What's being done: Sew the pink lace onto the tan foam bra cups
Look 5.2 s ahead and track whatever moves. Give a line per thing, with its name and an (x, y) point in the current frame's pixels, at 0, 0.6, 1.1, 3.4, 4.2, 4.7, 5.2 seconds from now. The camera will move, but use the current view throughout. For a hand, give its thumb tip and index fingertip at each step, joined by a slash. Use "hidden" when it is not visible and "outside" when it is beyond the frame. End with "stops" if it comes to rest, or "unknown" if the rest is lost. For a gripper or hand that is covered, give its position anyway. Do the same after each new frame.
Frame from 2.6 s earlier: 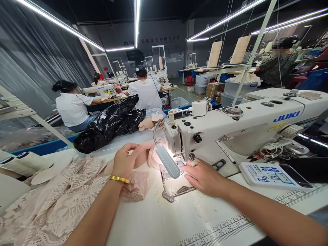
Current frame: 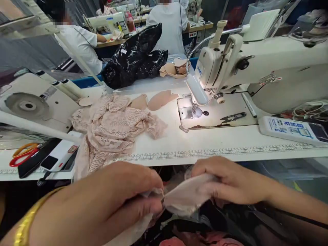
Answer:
lace-covered tan bra cup: (184, 194) (175, 194) (174, 200) hidden hidden hidden hidden
black thread snips: (233, 118) (233, 118) (233, 118) (233, 118) (233, 118) (224, 118) (213, 118)
pink lace piece: hidden hidden hidden (141, 123) (76, 87) (129, 119) (169, 144)
pink lace piece: hidden hidden hidden hidden (102, 107) (129, 128) (162, 154)
left hand: (167, 193)/(169, 184) (157, 198)/(164, 191) (160, 209)/(162, 200) (117, 153)/(123, 146) (53, 52)/(71, 72) unknown
right hand: (194, 183)/(190, 181) (182, 206)/(176, 192) (183, 209)/(178, 190) (154, 126)/(150, 126) (186, 138)/(184, 139) (230, 119)/(224, 122) (219, 117)/(216, 121)

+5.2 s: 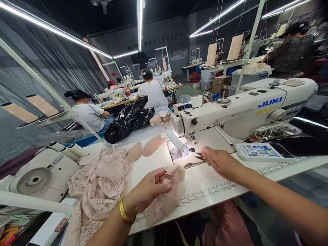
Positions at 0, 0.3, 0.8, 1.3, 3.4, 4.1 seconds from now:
black thread snips: (201, 156) (176, 177) (209, 154) (208, 141) stops
pink lace piece: (169, 191) (171, 190) (178, 173) (180, 180) (174, 172) (165, 158)
tan foam bra cup: (153, 145) (153, 145) (153, 145) (153, 145) (172, 165) (178, 164)
pink lace piece: (160, 207) (161, 209) (136, 168) stops
left hand: (175, 187)/(177, 171) (185, 189)/(184, 177) (130, 161)/(127, 156) (174, 199)/(179, 194) (171, 166)/(168, 165) (174, 161)/(175, 167)
right hand: (204, 156)/(204, 159) (181, 177)/(183, 181) (211, 162)/(210, 157) (209, 178)/(195, 176) (187, 161)/(182, 160) (189, 157)/(185, 163)

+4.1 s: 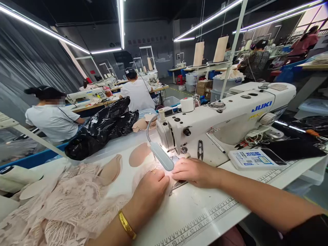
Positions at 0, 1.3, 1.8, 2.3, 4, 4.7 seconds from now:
pink lace piece: (151, 175) (154, 166) (154, 167) (166, 176) (163, 206) (202, 213)
tan foam bra cup: (168, 181) (171, 175) (171, 176) (170, 179) (186, 215) (199, 226)
left hand: (163, 181)/(165, 189) (169, 170)/(173, 173) (167, 169)/(172, 172) (159, 170)/(167, 172) (172, 205)/(173, 189) unknown
right hand: (181, 173)/(177, 181) (183, 169)/(179, 174) (186, 169)/(179, 174) (178, 173)/(175, 175) (200, 211)/(191, 178) (190, 196)/(183, 194)

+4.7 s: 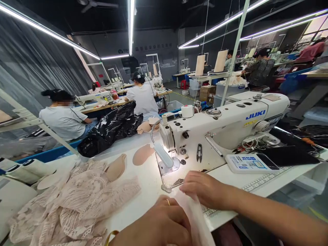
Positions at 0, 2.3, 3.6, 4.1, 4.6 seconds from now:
pink lace piece: (197, 208) (181, 187) (173, 175) (179, 169) (176, 173)
tan foam bra cup: (192, 215) (177, 180) (170, 177) (167, 178) (169, 176)
right hand: (187, 192)/(180, 189) (185, 167)/(187, 176) (183, 169)/(183, 176) (188, 162)/(189, 170) (184, 166)/(183, 173)

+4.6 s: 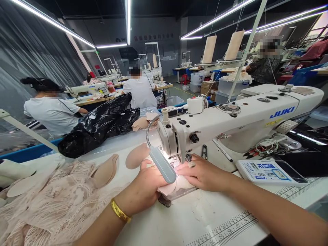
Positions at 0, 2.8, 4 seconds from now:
pink lace piece: (177, 183) (172, 183) (149, 162)
tan foam bra cup: (169, 187) (168, 181) (149, 162)
left hand: (159, 186)/(168, 192) (170, 192)/(168, 197) (182, 235)/(177, 216)
right hand: (187, 173)/(185, 182) (187, 181)/(186, 189) (185, 179)/(189, 186)

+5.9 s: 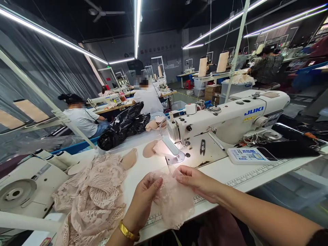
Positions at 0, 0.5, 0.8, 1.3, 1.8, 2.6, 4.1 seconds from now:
pink lace piece: (173, 197) (166, 196) (165, 193) (167, 200) (178, 187) (167, 170) (177, 171)
tan foam bra cup: (129, 159) (129, 159) (132, 158) (163, 179) (162, 178) (174, 166) (179, 164)
left hand: (164, 178)/(165, 175) (140, 165)/(137, 161) (132, 156)/(132, 159) (162, 170)/(160, 171) (164, 170)/(157, 170) (172, 169)/(170, 176) (176, 162)/(179, 163)
right hand: (175, 180)/(178, 180) (173, 168)/(178, 171) (175, 169)/(177, 168) (171, 169)/(175, 170) (177, 163)/(175, 168) (186, 163)/(180, 168) (187, 160)/(184, 164)

